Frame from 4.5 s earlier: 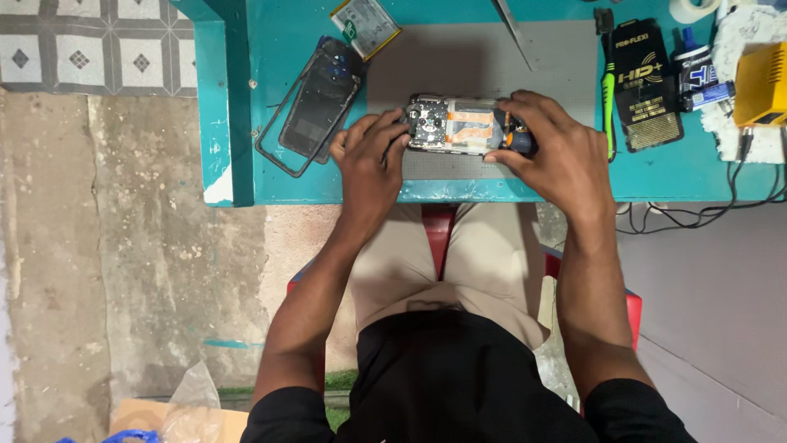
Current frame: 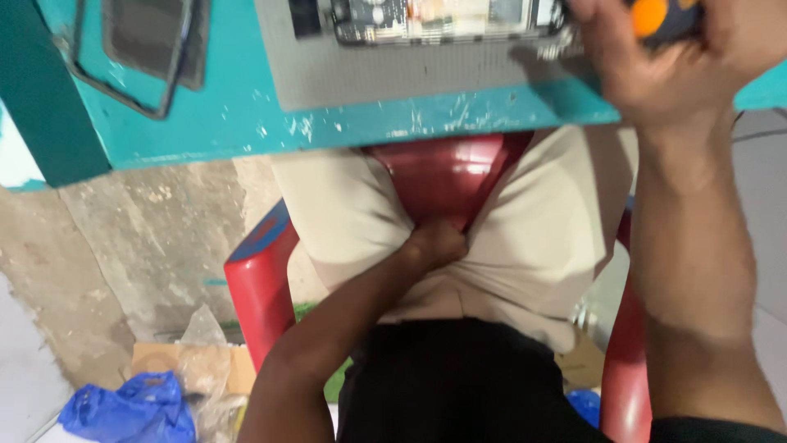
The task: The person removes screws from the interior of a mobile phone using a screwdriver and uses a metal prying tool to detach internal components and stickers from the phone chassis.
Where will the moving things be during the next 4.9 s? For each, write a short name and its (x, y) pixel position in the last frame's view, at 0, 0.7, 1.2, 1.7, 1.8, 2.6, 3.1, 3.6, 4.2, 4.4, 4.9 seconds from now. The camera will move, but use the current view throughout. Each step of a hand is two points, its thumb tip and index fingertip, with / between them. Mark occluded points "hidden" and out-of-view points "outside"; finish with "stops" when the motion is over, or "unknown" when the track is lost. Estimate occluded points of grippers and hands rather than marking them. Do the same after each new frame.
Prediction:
black and orange screwdriver: (664, 17) (722, 272) hidden hidden hidden hidden (549, 410) (615, 202) (600, 301) (596, 301) (580, 283)
left hand: (456, 243)/(455, 245) (464, 217)/(456, 213) (404, 227)/(398, 214) (396, 259)/(399, 256) (387, 270)/(391, 267) (359, 314)/(347, 321) (362, 226)/(347, 214) (380, 219)/(355, 184) (397, 217)/(352, 162) (395, 218)/(351, 163) (403, 214)/(369, 170)
right hand: (581, 14)/(653, 4) (625, 174)/(638, 190) (476, 275)/(459, 265) (461, 279)/(463, 272) (463, 274)/(465, 269) (463, 283)/(466, 281) (519, 410)/(521, 366) (541, 231)/outside (525, 303)/(753, 341) (518, 302)/(745, 344) (538, 280)/(761, 346)

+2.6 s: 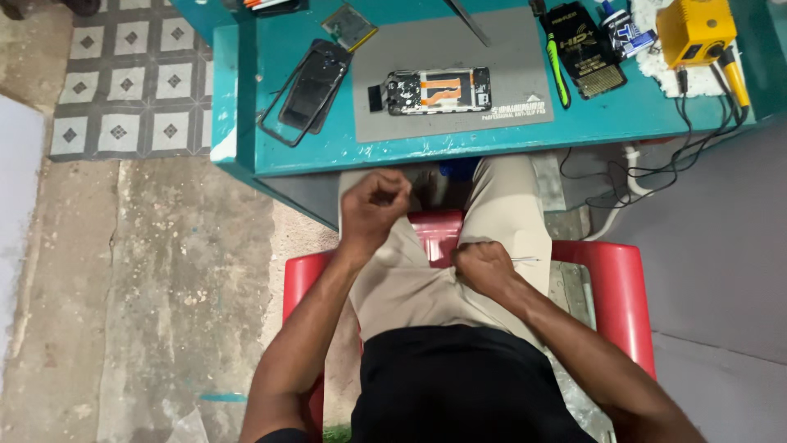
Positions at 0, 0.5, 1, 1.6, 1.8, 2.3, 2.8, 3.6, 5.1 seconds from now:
opened phone chassis: (438, 91) (438, 91) (438, 91) (438, 91) (438, 91) (438, 91) (438, 91) (475, 128) (474, 123)
black and orange screwdriver: hidden (511, 167) (514, 86) (518, 116) (516, 116) (510, 114) (499, 101) (491, 93) (470, 77)
left hand: (407, 192)/(401, 191) (417, 127)/(413, 117) (425, 125)/(417, 105) (432, 127)/(415, 102) (432, 127)/(416, 100) (436, 124)/(423, 101) (442, 120)/(437, 96) (428, 132)/(443, 95) (413, 119)/(411, 77)
right hand: (462, 268)/(464, 267) (499, 182)/(494, 141) (492, 98)/(567, 54) (492, 131)/(564, 104) (489, 132)/(561, 104) (496, 128)/(562, 97) (475, 122)/(538, 82) (472, 109)/(518, 71) (456, 99)/(481, 49)

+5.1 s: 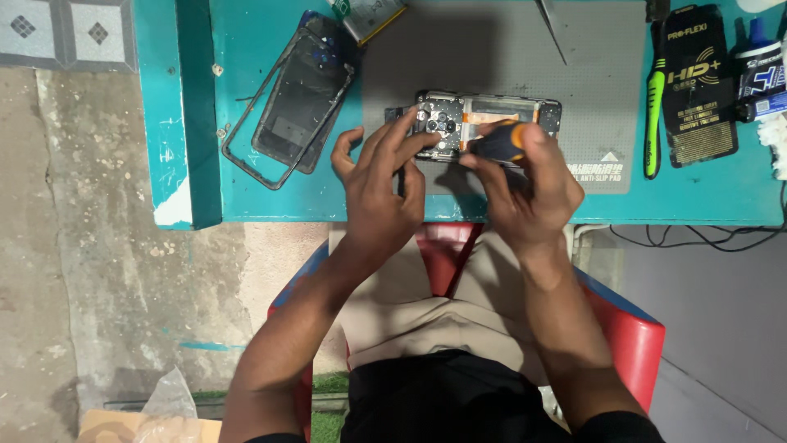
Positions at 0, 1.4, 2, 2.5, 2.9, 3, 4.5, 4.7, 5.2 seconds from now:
opened phone chassis: (484, 121) (473, 126) (477, 125) (464, 125) (460, 124) (464, 125) (471, 123) (467, 115) (462, 112)
black and orange screwdriver: (502, 144) (496, 125) (498, 118) (487, 116) (487, 118) (488, 119) (498, 122) (497, 124) (476, 129)
left hand: (409, 162)/(412, 113) (398, 153)/(390, 87) (395, 154)/(392, 91) (395, 152)/(390, 89) (395, 152)/(391, 90) (395, 153)/(392, 90) (393, 154)/(414, 104) (393, 152)/(415, 102) (392, 152)/(389, 84)
right hand: (474, 154)/(531, 127) (470, 152)/(520, 99) (469, 159)/(518, 89) (470, 157)/(502, 87) (461, 160)/(496, 84) (455, 158)/(498, 85) (469, 151)/(533, 93) (460, 147)/(541, 103) (443, 151)/(507, 111)

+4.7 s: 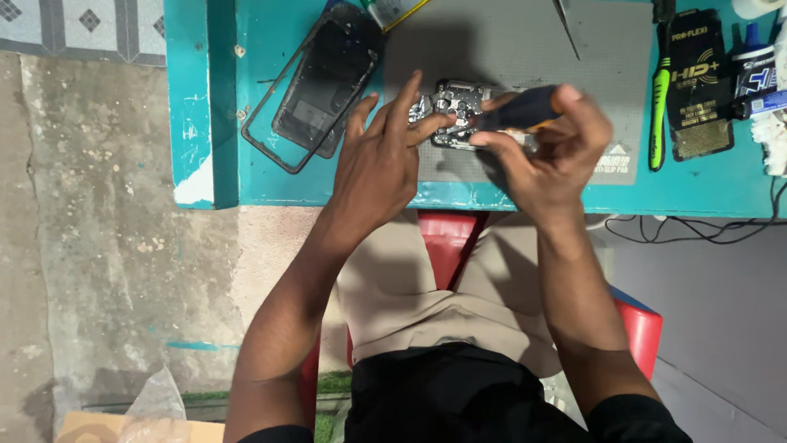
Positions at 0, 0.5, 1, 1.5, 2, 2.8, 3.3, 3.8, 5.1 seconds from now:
opened phone chassis: (481, 108) (477, 104) (477, 103) (494, 118) (500, 119) (493, 117) (487, 117) (488, 117) (482, 116)
black and orange screwdriver: (519, 112) (497, 117) (493, 116) (459, 105) (460, 103) (452, 102) (448, 102) (447, 98) (436, 90)
left hand: (407, 143)/(431, 94) (406, 142)/(410, 74) (407, 142)/(409, 71) (406, 141)/(409, 72) (402, 144)/(410, 73) (403, 145)/(409, 70) (401, 146)/(408, 70) (405, 144)/(407, 70) (405, 138)/(418, 86)
right hand: (477, 137)/(567, 90) (459, 141)/(534, 97) (458, 139)/(529, 95) (447, 138)/(480, 83) (435, 138)/(467, 76) (438, 139)/(463, 78) (432, 139)/(453, 76) (438, 131)/(457, 71) (429, 127)/(435, 66)

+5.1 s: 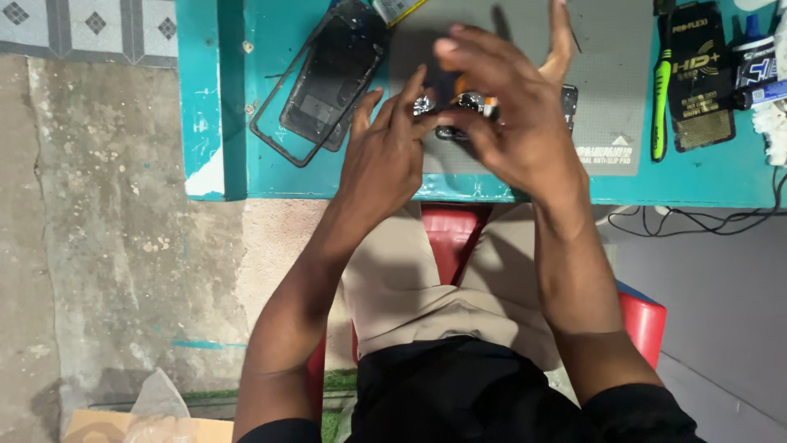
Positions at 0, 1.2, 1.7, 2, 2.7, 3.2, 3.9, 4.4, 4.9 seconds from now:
opened phone chassis: (488, 112) (484, 119) (487, 117) (490, 121) (517, 126) (522, 110) (525, 105) (544, 113) (529, 117)
black and orange screwdriver: (445, 84) (447, 106) (447, 89) (459, 91) (662, 60) (594, 110) (581, 136) (581, 141) (574, 144)
left hand: (413, 134)/(426, 82) (410, 137)/(418, 66) (410, 135)/(415, 65) (411, 136)/(416, 69) (416, 135)/(425, 77) (433, 129)/(425, 73) (417, 118)/(419, 89) (463, 164)/(523, 135) (479, 163)/(480, 106)
right hand: (437, 121)/(445, 60) (430, 130)/(453, 85) (421, 120)/(456, 66) (426, 117)/(470, 65) (591, 80)/(719, 34) (573, 109)/(581, 79) (531, 157)/(576, 86) (534, 160)/(577, 92) (529, 163)/(573, 97)

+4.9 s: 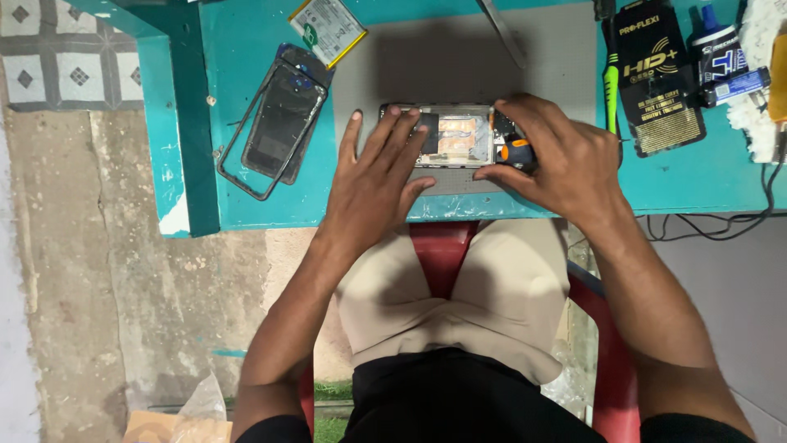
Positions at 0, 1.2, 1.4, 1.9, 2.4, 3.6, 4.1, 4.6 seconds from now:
opened phone chassis: (453, 135) (444, 136) (444, 134) (445, 133) (431, 125) stops
black and orange screwdriver: (516, 154) (501, 76) (501, 74) (517, 70) (540, 96) (512, 150) (568, 139) (651, 99)
left hand: (428, 180)/(417, 127) (409, 157)/(386, 113) (411, 157)/(385, 111) (407, 158)/(384, 122) (314, 136)/(307, 130) (282, 138)/(279, 132) (304, 137)/(292, 133) (464, 144)/(460, 135)
right hand: (476, 176)/(507, 108) (496, 96)/(521, 67) (495, 98)/(518, 70) (542, 89)/(547, 66) (549, 106)/(553, 90) (489, 173)/(497, 103) (539, 136)/(597, 67) (612, 124)/(645, 57)

